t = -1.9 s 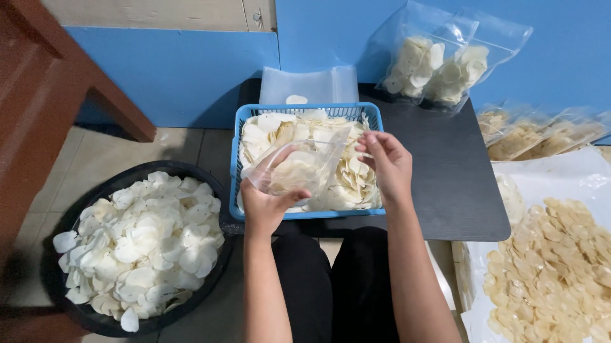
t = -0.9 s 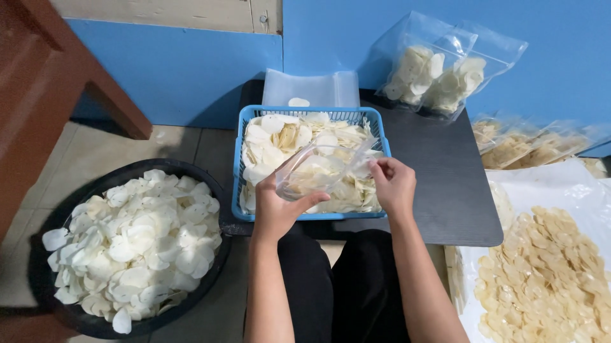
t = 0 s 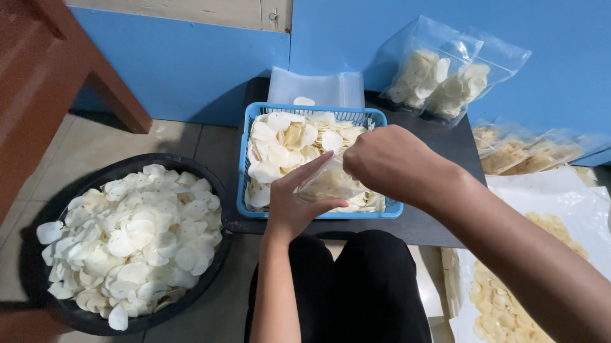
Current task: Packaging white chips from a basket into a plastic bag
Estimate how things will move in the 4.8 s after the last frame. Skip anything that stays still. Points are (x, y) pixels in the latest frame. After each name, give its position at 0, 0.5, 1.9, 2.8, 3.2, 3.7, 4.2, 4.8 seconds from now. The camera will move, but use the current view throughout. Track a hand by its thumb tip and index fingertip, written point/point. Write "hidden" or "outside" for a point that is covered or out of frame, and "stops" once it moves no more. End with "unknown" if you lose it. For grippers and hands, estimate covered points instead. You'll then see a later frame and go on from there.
clear zip plastic bag: (327, 181) (327, 180) (340, 173) (334, 177) (331, 178) (334, 181) (336, 178) (336, 175)
right hand: (355, 165)/(371, 173) (352, 181)/(363, 170) (362, 170)/(366, 157) (361, 163)/(374, 169) (346, 155)/(362, 163) (353, 176)/(351, 177) (341, 173)/(345, 170) (340, 202)/(343, 159)

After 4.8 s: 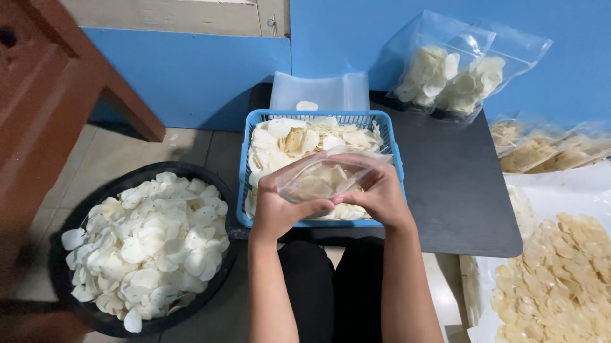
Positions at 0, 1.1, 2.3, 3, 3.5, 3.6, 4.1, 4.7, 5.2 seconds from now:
clear zip plastic bag: (325, 179) (329, 182) (318, 181) (315, 171) (302, 164) (297, 159) (301, 157) (328, 176) (336, 168)
left hand: (342, 209)/(324, 158) (352, 229)/(319, 138) (327, 191)/(302, 152) (281, 160)/(270, 133) (289, 173)/(268, 134) (279, 171)/(268, 130) (320, 209)/(284, 156) (357, 218)/(324, 159) (366, 207)/(311, 124)
right hand: (330, 206)/(333, 162) (332, 240)/(337, 133) (329, 206)/(331, 163) (320, 231)/(319, 138) (303, 215)/(318, 130) (345, 223)/(312, 138) (314, 221)/(328, 130) (328, 193)/(339, 166) (337, 201)/(346, 123)

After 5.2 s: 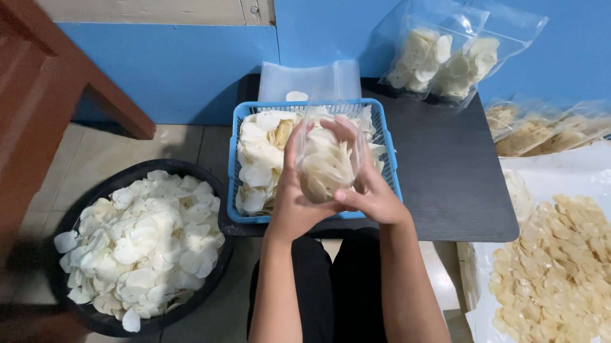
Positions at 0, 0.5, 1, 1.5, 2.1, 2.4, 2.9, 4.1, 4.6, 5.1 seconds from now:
clear zip plastic bag: (327, 162) (321, 170) (318, 171) (308, 169) (303, 167) (311, 165) (312, 169) (312, 171) (307, 169) (313, 165)
left hand: (360, 201)/(301, 118) (340, 195)/(312, 143) (340, 192)/(322, 154) (334, 185)/(315, 147) (330, 185)/(316, 149) (335, 183)/(313, 148) (337, 186)/(315, 147) (332, 192)/(311, 145) (334, 181)/(316, 154) (327, 188)/(303, 145)
right hand: (330, 195)/(337, 116) (324, 195)/(332, 145) (345, 171)/(333, 158) (311, 157)/(338, 182) (296, 182)/(315, 197) (325, 187)/(337, 183) (323, 187)/(331, 190) (330, 204)/(310, 189) (303, 187)/(292, 182) (344, 168)/(358, 159)

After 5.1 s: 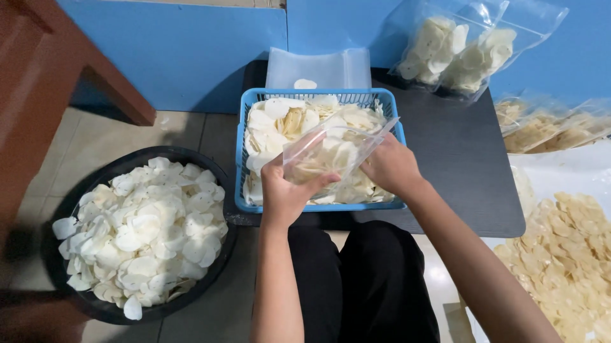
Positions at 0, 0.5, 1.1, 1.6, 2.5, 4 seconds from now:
clear zip plastic bag: (329, 154) (329, 154) (323, 154) (326, 155) (339, 162) (322, 171)
small bunch of white chips: hidden hidden (385, 144) (379, 146) (359, 151) hidden
left hand: (344, 178)/(319, 133) (345, 186)/(314, 130) (343, 179)/(308, 127) (345, 181)/(312, 128) (356, 195)/(333, 138) (356, 187)/(336, 138)
right hand: (353, 159)/(368, 150) (363, 159)/(375, 156) (394, 153)/(387, 139) (355, 173)/(362, 160) (380, 152)/(375, 154) (330, 177)/(338, 176)

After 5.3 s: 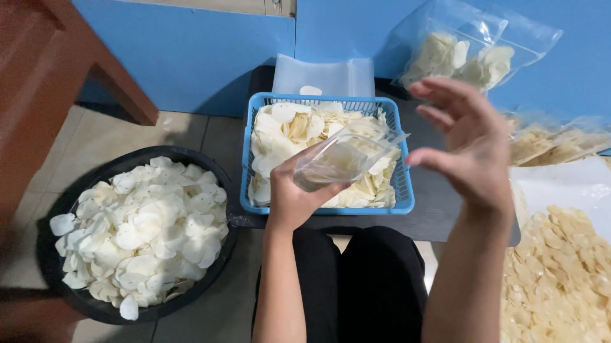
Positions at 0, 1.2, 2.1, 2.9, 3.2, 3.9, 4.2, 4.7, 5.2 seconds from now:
clear zip plastic bag: (344, 158) (346, 177) (347, 177) (344, 174) (342, 170) (347, 172) stops
left hand: (347, 183)/(330, 143) (351, 190)/(346, 164) (354, 183)/(345, 170) (346, 171)/(342, 169) (341, 167)/(338, 164) (344, 169)/(338, 167) (344, 171)/(339, 168) stops
right hand: (412, 164)/(430, 84) (340, 190)/(345, 166) (347, 181)/(353, 171) (354, 174)/(359, 163) (375, 162)/(381, 159) (377, 162)/(383, 161) (368, 168)/(377, 163) (363, 173)/(371, 163) (361, 173)/(369, 164)

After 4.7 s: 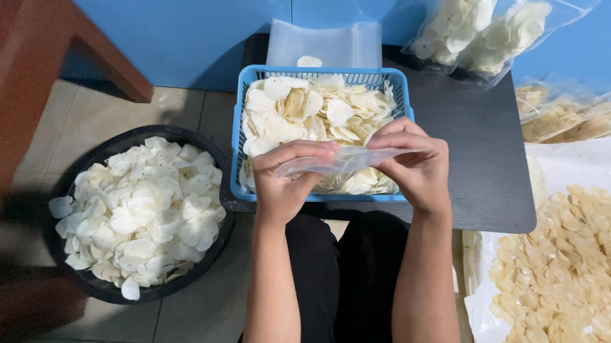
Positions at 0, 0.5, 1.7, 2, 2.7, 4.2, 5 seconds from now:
clear zip plastic bag: (342, 162) (345, 163) (350, 164) (350, 166) (353, 162) (359, 159) (357, 157)
left hand: (341, 161)/(335, 158) (343, 161)/(336, 160) (351, 163)/(342, 162) (354, 162)/(346, 159) (355, 159)/(350, 155) (356, 153)/(335, 160) (341, 149)/(342, 150)
right hand: (362, 159)/(372, 148) (360, 159)/(369, 149) (346, 168)/(361, 134) (349, 162)/(368, 132) (348, 160)/(370, 114) (359, 155)/(394, 130) (367, 151)/(401, 132)

